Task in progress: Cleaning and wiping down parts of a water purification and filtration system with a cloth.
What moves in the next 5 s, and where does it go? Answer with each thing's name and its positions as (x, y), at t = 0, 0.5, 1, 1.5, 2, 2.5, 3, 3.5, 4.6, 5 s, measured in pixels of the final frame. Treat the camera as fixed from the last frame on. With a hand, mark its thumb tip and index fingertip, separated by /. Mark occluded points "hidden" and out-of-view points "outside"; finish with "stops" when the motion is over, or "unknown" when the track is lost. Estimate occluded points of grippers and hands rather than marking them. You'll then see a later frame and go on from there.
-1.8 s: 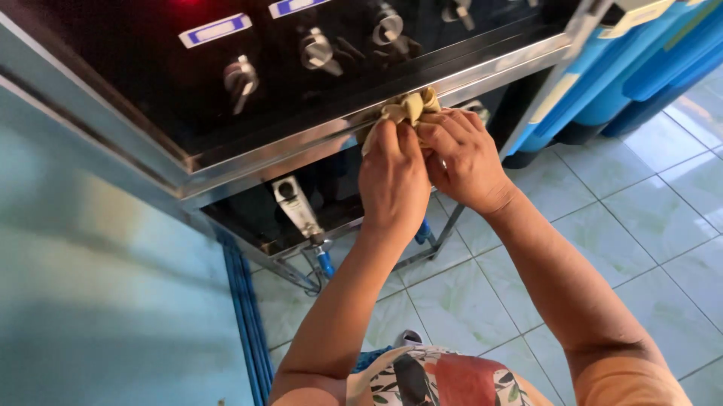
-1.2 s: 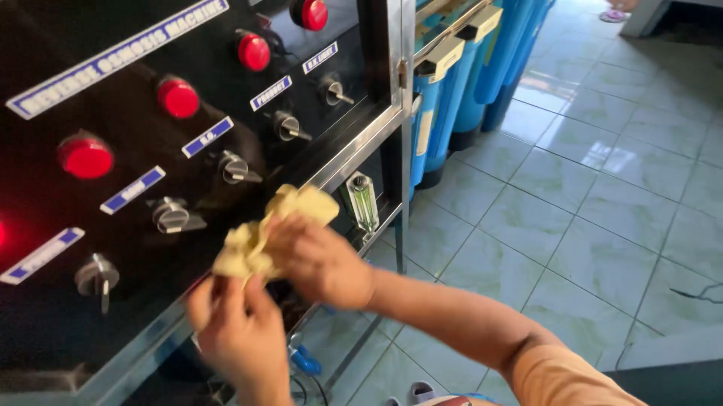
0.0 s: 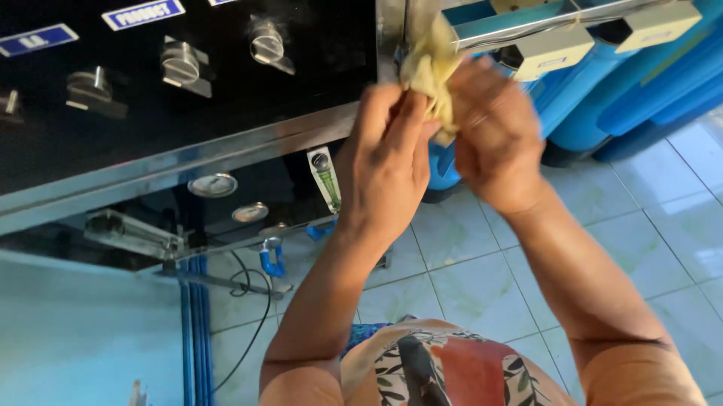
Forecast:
yellow cleaning cloth: (429, 77) (436, 2) (462, 21) (418, 175) (412, 129) (390, 188) (510, 34) outside outside outside
left hand: (430, 119)/(424, 92) (400, 14)/outside (455, 93)/(443, 66) (420, 200)/(417, 193) (394, 175)/(393, 157) (383, 216)/(386, 209) (520, 96)/(514, 71) (602, 44)/(603, 3) outside outside

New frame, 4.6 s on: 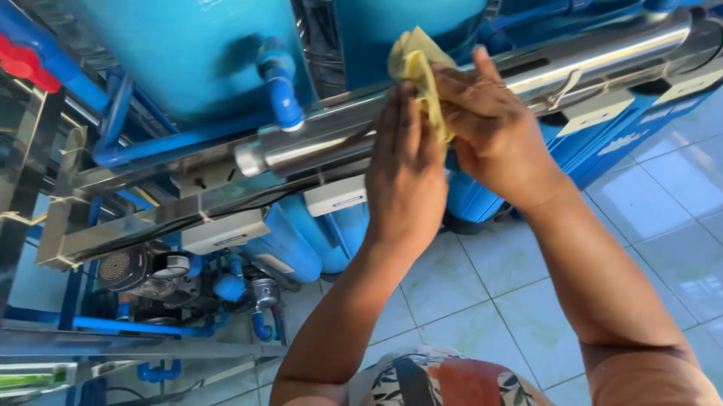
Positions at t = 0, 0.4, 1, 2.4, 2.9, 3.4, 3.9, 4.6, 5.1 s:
yellow cleaning cloth: (423, 77) (595, 16) (376, 130) (699, 39) (545, 78) (573, 69) outside (703, 4) outside
left hand: (430, 141)/(424, 103) (591, 76)/(581, 45) (363, 195)/(364, 168) (706, 96)/(708, 77) (552, 158)/(556, 135) (582, 149)/(574, 133) outside outside outside
right hand: (454, 125)/(426, 101) (596, 66)/(589, 53) (385, 176)/(367, 160) (693, 65)/(683, 46) (528, 134)/(525, 108) (590, 120)/(576, 96) outside (684, 25)/(664, 19) outside

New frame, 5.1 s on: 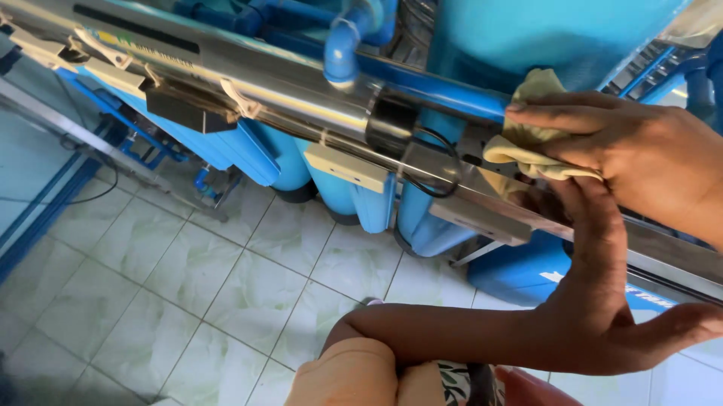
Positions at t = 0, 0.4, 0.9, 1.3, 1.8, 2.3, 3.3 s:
yellow cleaning cloth: (533, 133) (668, 167) outside outside outside (679, 265) (679, 251)
left hand: (701, 337)/(576, 207) outside outside outside outside (628, 305)/(672, 296) (640, 291)/(686, 273)
right hand: (567, 164)/(535, 147) (693, 207)/(659, 188) outside outside outside (679, 293)/(660, 285) (713, 283)/(687, 274)

